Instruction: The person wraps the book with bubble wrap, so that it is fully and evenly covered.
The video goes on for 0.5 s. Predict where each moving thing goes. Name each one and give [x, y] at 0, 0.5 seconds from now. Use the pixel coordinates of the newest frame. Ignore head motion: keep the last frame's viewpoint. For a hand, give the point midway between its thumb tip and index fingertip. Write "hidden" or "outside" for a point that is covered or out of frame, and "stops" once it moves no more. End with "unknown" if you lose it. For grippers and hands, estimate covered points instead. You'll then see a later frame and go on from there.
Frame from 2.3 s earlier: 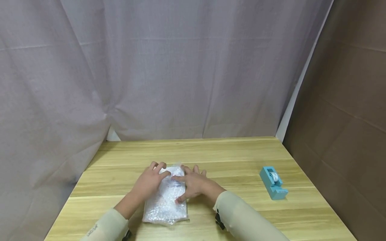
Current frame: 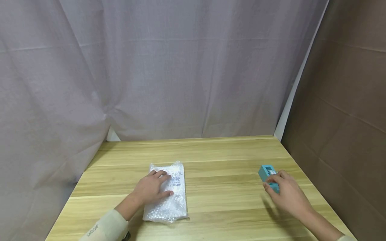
right hand: [270, 183] [283, 185]

